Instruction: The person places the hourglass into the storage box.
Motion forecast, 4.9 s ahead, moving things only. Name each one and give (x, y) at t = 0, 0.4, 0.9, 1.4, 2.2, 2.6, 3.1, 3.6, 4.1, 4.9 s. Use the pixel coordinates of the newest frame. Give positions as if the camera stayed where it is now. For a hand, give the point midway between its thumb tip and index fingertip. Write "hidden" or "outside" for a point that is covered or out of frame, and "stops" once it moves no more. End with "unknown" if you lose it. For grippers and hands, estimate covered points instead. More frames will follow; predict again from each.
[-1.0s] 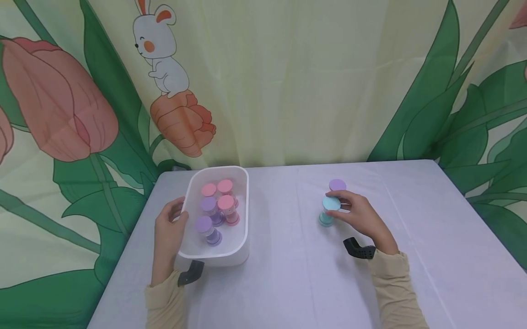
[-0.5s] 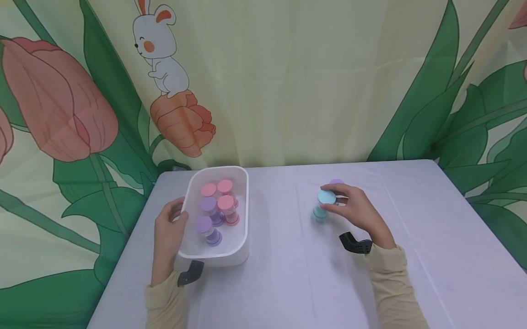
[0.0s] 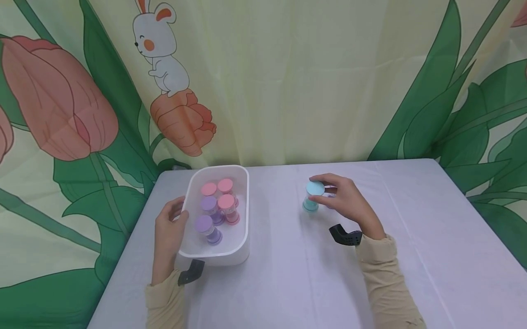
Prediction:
teal hourglass: (313, 196) (302, 193) (286, 187) (272, 187) (254, 186) (243, 188) (233, 191) (224, 199) (218, 205) (221, 212)
right hand: (314, 191) (301, 187) (285, 180) (271, 181) (250, 180) (239, 181) (227, 184) (218, 191) (212, 197) (214, 209)

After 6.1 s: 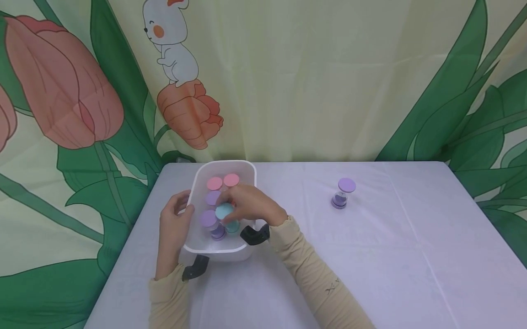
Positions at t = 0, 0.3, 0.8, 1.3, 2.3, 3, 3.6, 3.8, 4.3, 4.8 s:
right hand: (222, 218) (222, 218) (224, 212) (235, 205) (280, 194) (308, 188) (322, 183) (328, 182) (337, 183) (341, 188)

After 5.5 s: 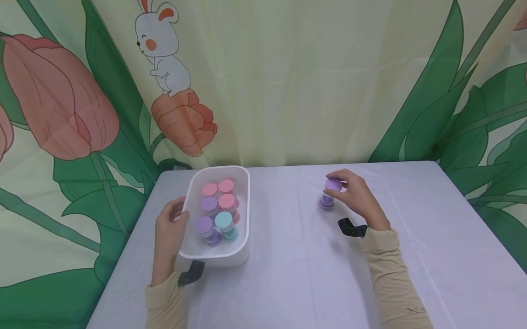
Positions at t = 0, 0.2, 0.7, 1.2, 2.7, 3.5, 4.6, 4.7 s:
purple hourglass: (330, 194) (326, 190) (313, 188) (296, 187) (257, 197) (255, 196) (226, 218) (226, 221)
right hand: (330, 186) (327, 183) (313, 179) (295, 180) (250, 193) (248, 191) (217, 215) (217, 219)

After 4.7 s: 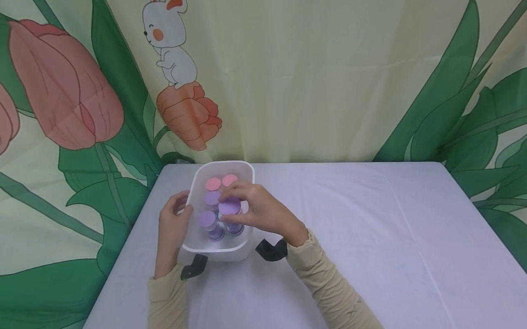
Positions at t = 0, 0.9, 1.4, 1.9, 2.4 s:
purple hourglass: (232, 217) (232, 230) (229, 234) (233, 236) (235, 238)
right hand: (223, 214) (224, 232) (223, 238) (225, 233) (234, 221)

